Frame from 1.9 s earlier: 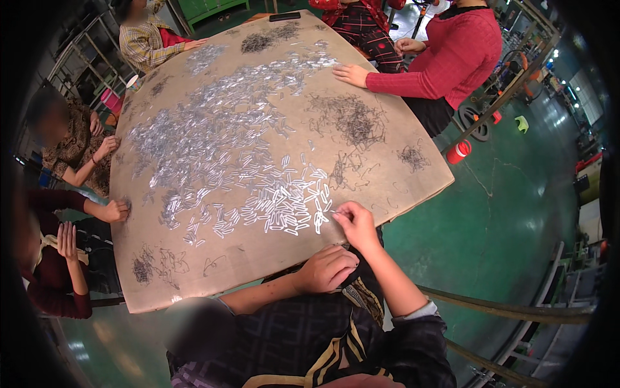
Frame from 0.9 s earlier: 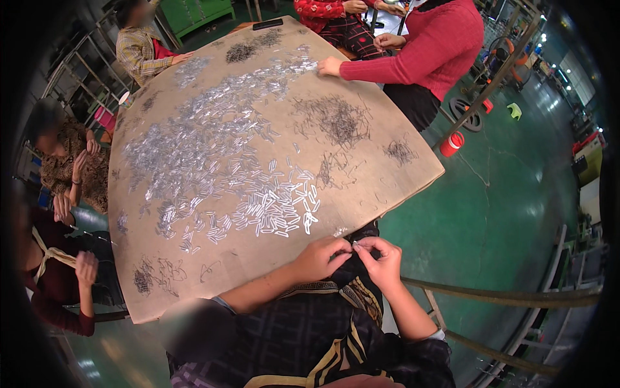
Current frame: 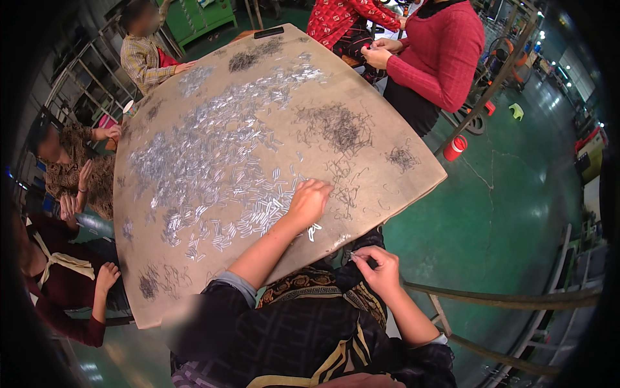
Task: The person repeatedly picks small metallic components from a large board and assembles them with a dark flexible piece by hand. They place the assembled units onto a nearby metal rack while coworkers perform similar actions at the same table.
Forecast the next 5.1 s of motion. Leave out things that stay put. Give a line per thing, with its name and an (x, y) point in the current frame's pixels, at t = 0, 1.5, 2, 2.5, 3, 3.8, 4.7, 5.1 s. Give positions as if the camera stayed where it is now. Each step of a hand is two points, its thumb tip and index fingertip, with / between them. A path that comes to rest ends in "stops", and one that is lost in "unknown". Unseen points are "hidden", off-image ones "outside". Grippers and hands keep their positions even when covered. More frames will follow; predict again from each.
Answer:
left hand: (326, 197)/(331, 192) (338, 185)/(342, 182) (323, 200)/(329, 197) (320, 198)/(325, 194) (346, 182)/(346, 180) (367, 174)/(367, 176) (339, 251)/(335, 248) (339, 256)/(337, 252)

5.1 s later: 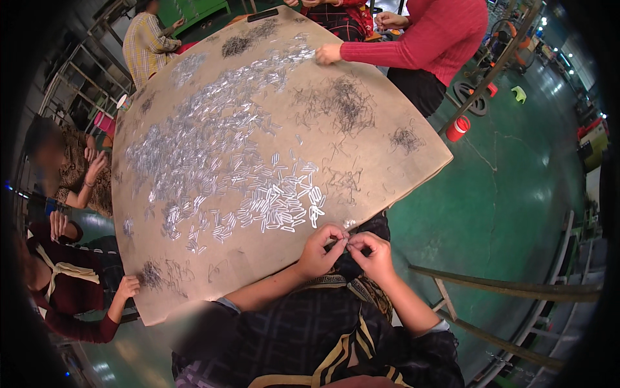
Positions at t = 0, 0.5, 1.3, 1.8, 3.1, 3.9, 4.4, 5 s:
small silver metal link: hidden hidden (324, 203) (360, 241) (363, 246) (358, 249) stops
left hand: (343, 244)/(341, 239) (339, 255)/(339, 253) (343, 261)/(340, 259) (346, 254)/(345, 250) (346, 212)/(346, 209) (363, 148)/(364, 146) (356, 165)/(356, 164) (363, 165)/(362, 166)
right hand: (350, 248)/(351, 242) (336, 224)/(337, 218) (329, 216)/(328, 213) (363, 245)/(362, 242) (366, 251)/(366, 247) (360, 254)/(360, 249) stops

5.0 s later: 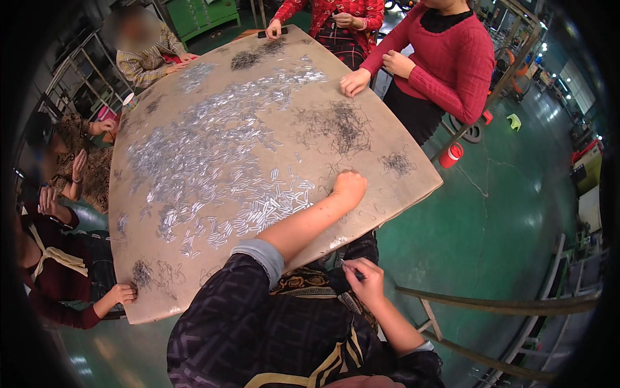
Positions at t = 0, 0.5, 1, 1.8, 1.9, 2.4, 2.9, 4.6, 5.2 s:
small silver metal link: hidden hidden hidden hidden hidden (313, 217) (312, 218) (344, 260) (340, 260)
left hand: (356, 186)/(355, 186) (350, 187)/(348, 186) (335, 257)/(332, 254) (332, 269)/(331, 267) (332, 269)/(331, 267) (333, 270)/(331, 267) (332, 268)/(332, 266) (310, 197)/(313, 189) (337, 197)/(338, 195)
right hand: (345, 268)/(345, 263) (347, 269)/(347, 264) (344, 266)/(344, 261) (340, 245)/(343, 239) (330, 236)/(335, 229) (313, 220)/(319, 213) (311, 222)/(315, 216) (347, 264)/(348, 260) (341, 265)/(341, 261)

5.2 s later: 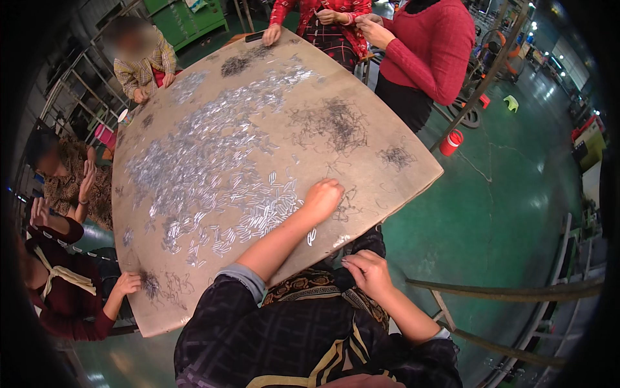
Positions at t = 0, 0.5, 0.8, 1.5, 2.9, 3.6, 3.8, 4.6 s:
small silver metal link: hidden hidden hidden hidden hidden (328, 229) (346, 241) (345, 262)
thin dark wire piece: hidden hidden (346, 216) (344, 254) hidden hidden hidden hidden
left hand: (338, 195)/(339, 193) (350, 186)/(350, 186) (339, 217)/(339, 216) (344, 257)/(343, 257) (339, 272)/(336, 271) (338, 270)/(337, 268) (339, 264)/(338, 262) (341, 264)/(341, 258)
right hand: (345, 264)/(346, 260) (345, 265)/(346, 261) (349, 259)/(351, 257) (348, 262)/(349, 258) (323, 247)/(323, 236) (329, 235)/(332, 234) (347, 240)/(348, 241) (349, 264)/(351, 260)

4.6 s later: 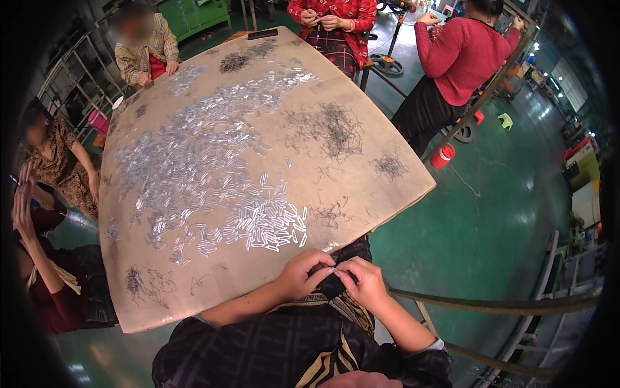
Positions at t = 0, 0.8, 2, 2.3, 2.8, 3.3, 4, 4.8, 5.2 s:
left hand: (330, 272)/(330, 265) (298, 222)/(305, 212) (360, 175)/(359, 176) (339, 202)/(336, 200) (353, 178)/(351, 177) (314, 192)/(313, 191) (327, 224)/(328, 223) (323, 274)/(324, 274) (322, 280)/(324, 278)
right hand: (337, 272)/(340, 269) (338, 273)/(340, 270) (333, 277)/(335, 273) (333, 277)/(334, 273) (329, 279)/(331, 274) (328, 279)/(330, 275) (330, 275)/(333, 272) (338, 265)/(338, 261) (303, 245)/(309, 235)

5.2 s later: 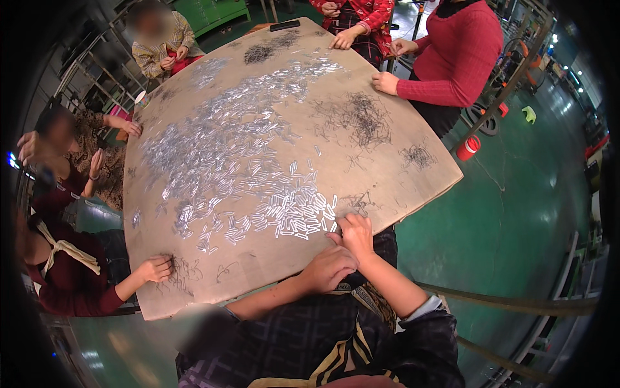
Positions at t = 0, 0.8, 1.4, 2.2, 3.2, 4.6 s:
left hand: (350, 269)/(352, 267) (355, 258)/(356, 255) (355, 261)/(355, 257) (344, 196)/(345, 194) (354, 252)/(353, 250) (353, 266)/(353, 261)
right hand: (331, 234)/(337, 224) (367, 245)/(367, 239) (364, 252)/(365, 245) (366, 252)/(366, 246) (362, 256)/(366, 239) (347, 226)/(349, 218)

